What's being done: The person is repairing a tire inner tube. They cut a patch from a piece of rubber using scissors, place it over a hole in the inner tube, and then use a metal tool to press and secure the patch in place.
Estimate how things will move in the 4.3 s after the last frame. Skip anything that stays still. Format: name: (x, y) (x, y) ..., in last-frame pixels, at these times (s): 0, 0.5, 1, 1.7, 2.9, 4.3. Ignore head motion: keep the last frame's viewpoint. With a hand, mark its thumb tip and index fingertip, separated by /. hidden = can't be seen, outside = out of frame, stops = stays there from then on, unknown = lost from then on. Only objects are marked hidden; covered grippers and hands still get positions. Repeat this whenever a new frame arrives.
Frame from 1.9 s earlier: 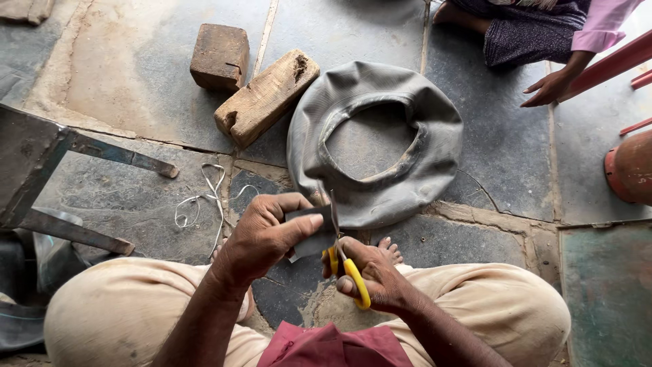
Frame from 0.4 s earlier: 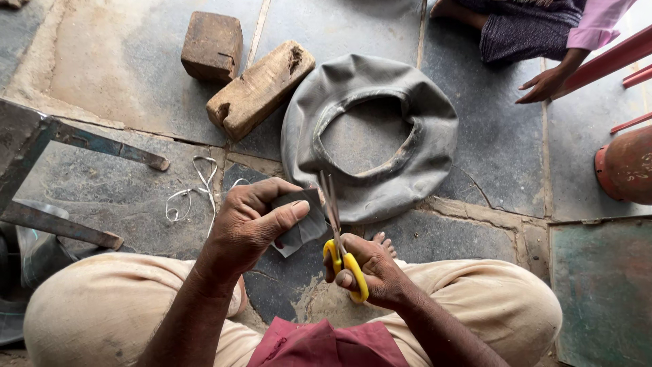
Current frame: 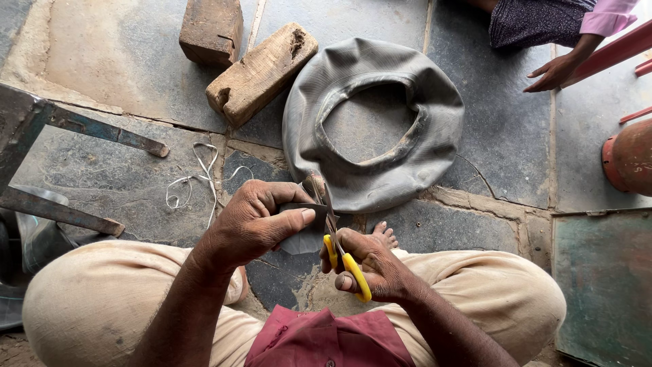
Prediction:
yellow-handled scissors: (335, 241) (338, 235) (339, 236) (333, 244) (294, 216) (311, 235)
small dark rubber patch: (305, 214) (302, 205) (304, 204) (299, 244) (299, 161) (314, 179)
left hand: (308, 216)/(316, 218) (307, 205)/(312, 206) (311, 210)/(316, 212) (310, 241)/(304, 248) (284, 170)/(286, 163) (314, 195)/(312, 186)
right hand: (339, 284)/(326, 256) (344, 274)/(337, 257) (343, 276)/(330, 251) (338, 289)/(343, 263) (303, 237)/(313, 218) (329, 202)/(322, 188)

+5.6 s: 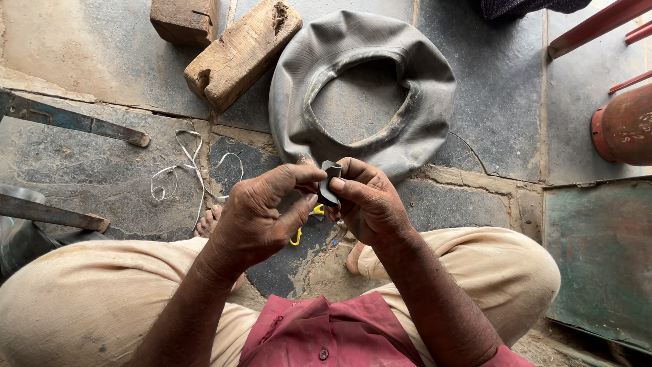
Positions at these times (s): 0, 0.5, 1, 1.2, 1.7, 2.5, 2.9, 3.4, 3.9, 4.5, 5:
yellow-handled scissors: (304, 217) (304, 217) (304, 217) (304, 217) (304, 217) (325, 203) (303, 201) (298, 194) (314, 234) (320, 246) (371, 283)
small dark rubber patch: (330, 183) (324, 180) (320, 181) (312, 196) (281, 176) (239, 144) (257, 147) (288, 177) (309, 192) (292, 189) (317, 245)
left hand: (314, 200)/(321, 177) (324, 199)/(323, 184) (317, 191)/(307, 179) (327, 211)/(321, 177) (292, 181)/(286, 169) (244, 149)/(243, 139) (259, 154)/(259, 149) (286, 178)/(293, 173) (302, 191)/(312, 179) (295, 192)/(294, 179) (331, 238)/(320, 224)
right hand: (339, 180)/(335, 174) (342, 179)/(334, 174) (326, 191)/(324, 183) (323, 203)/(321, 194) (307, 190)/(302, 186) (319, 218)/(332, 209) (309, 215)/(308, 210) (303, 201)/(301, 198) (295, 250)/(288, 245) (322, 266)/(293, 242) (345, 332)/(322, 254)

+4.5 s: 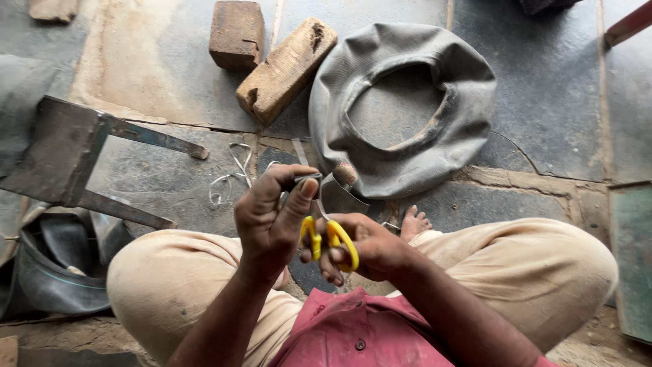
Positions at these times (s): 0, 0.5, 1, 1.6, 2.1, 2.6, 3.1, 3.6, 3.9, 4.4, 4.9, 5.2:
yellow-handled scissors: (322, 222) (372, 250) (379, 230) (386, 236) (389, 234) (386, 233) (386, 230) (460, 291) outside (588, 186) (348, 217) (324, 238)
small dark rubber patch: (309, 183) (323, 225) (325, 222) (325, 231) (318, 230) (316, 227) (316, 219) (394, 261) (454, 270) (480, 133) (328, 158) (320, 152)
left hand: (310, 185)/(310, 175) (336, 220)/(324, 206) (342, 228)/(331, 211) (338, 235)/(327, 219) (334, 229)/(320, 214) (328, 223)/(315, 211) (327, 220)/(319, 206) (403, 272)/(404, 255) (449, 275)/(455, 260) (490, 139)/(489, 128) (321, 150)/(324, 140) (321, 152)/(316, 135)
right hand: (339, 253)/(317, 234) (359, 311)/(342, 244) (349, 296)/(363, 240) (354, 302)/(372, 256) (349, 296)/(370, 254) (357, 276)/(373, 250) (347, 273)/(376, 249) (382, 304)/(365, 245) (468, 305)/(403, 253) (546, 186)/(510, 162) (349, 235)/(362, 232) (328, 251)/(334, 245)

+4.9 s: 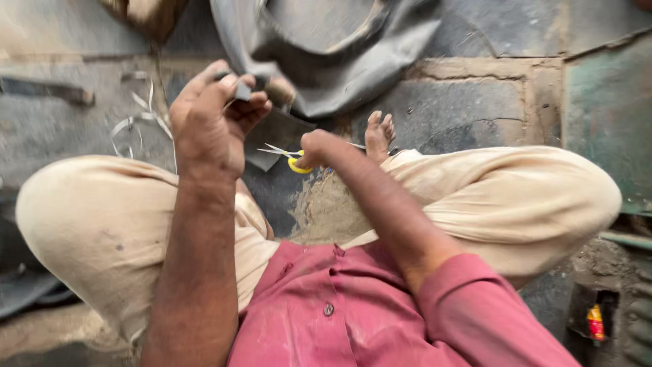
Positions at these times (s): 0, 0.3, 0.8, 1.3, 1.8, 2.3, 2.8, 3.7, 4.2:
yellow-handled scissors: (290, 156) (268, 180) (273, 177) stops
small dark rubber patch: (240, 88) (228, 80) (220, 91) (223, 91) (245, 88) (284, 95) (290, 100) (319, 92) (339, 114)
small brass valve stem: hidden hidden hidden hidden (304, 110) (304, 96) (307, 111) (329, 119) (319, 103)
left hand: (227, 79)/(228, 59) (228, 80)/(216, 52) (226, 93)/(201, 60) (234, 89)/(217, 70) (231, 82)/(247, 80) (277, 84)/(290, 94) (296, 108)/(294, 112) (313, 107)/(311, 95) (327, 129)/(329, 108)
right hand: (299, 168)/(313, 160) (281, 188)/(286, 178) (306, 148)/(308, 135) (302, 157)/(311, 141) (313, 127)/(308, 118) (323, 110)/(316, 93) (320, 119)/(316, 108) (330, 142)/(317, 65) (339, 143)/(333, 115)

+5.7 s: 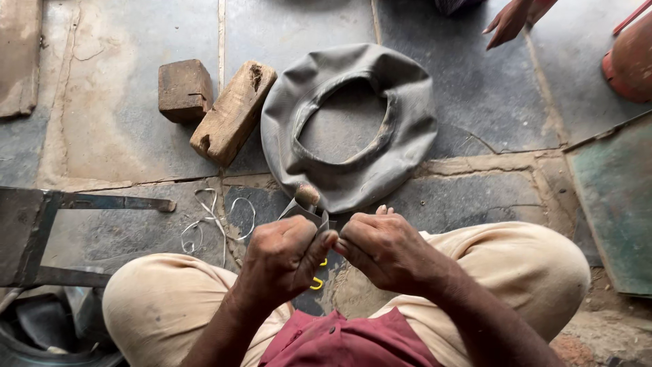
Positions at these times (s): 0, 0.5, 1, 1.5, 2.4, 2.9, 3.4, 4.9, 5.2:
small dark rubber patch: (321, 226) (307, 257) (305, 242) (301, 265) (302, 272) (310, 270) hidden (380, 103) (370, 103)
larger gray rubber scrap: (300, 213) (300, 213) (300, 213) (300, 213) (300, 213) (300, 213) (300, 213) (296, 241) (278, 258)
small brass valve stem: hidden (325, 261) hidden hidden hidden hidden (328, 351) hidden hidden
left hand: (335, 237)/(307, 250) (313, 268)/(304, 279) (315, 249)/(310, 269) (307, 272)/(302, 284) (306, 283)/(288, 300) (316, 274)/(291, 299) (319, 331)/outside (285, 241)/(269, 226) (263, 250)/(262, 254)
right hand: (337, 252)/(361, 251) (326, 270)/(337, 260) (320, 267)/(335, 256) (321, 277)/(324, 265) (319, 283)/(325, 269) (323, 307)/(319, 288) outside/(333, 350) (382, 109)/(373, 123) (376, 103)/(371, 119)

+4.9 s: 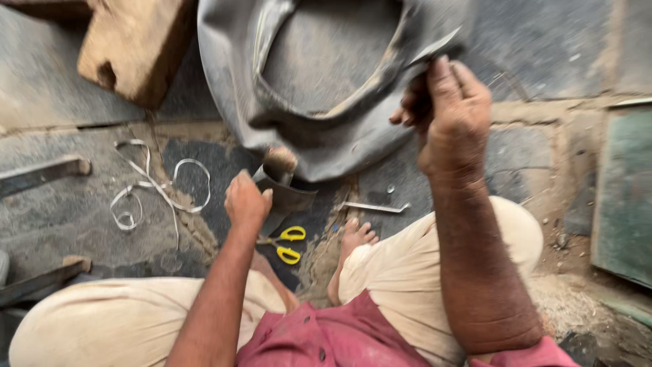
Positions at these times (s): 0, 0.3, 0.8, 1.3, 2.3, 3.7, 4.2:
small dark rubber patch: (438, 49) (416, 34) (451, 5) (473, 11) (362, 54) (303, 113) (312, 145)
gray tire inner tube: (331, 56) (331, 56) (333, 30) (375, 10) outside (276, 112) (269, 103)
larger gray rubber scrap: (282, 198) (261, 207) (176, 182) stops
left hand: (269, 189)/(246, 172) (242, 193)/(241, 196) (271, 97)/(261, 115) (248, 142)/(252, 156) (349, 160)/(328, 153) (261, 140)/(250, 156) (286, 149)/(281, 170)
right hand: (440, 61)/(417, 84) (428, 38)/(410, 65) (469, 14)/(443, 30) (498, 6)/(474, 22) (371, 55)/(376, 66) (305, 112)/(314, 115) (318, 148)/(329, 147)

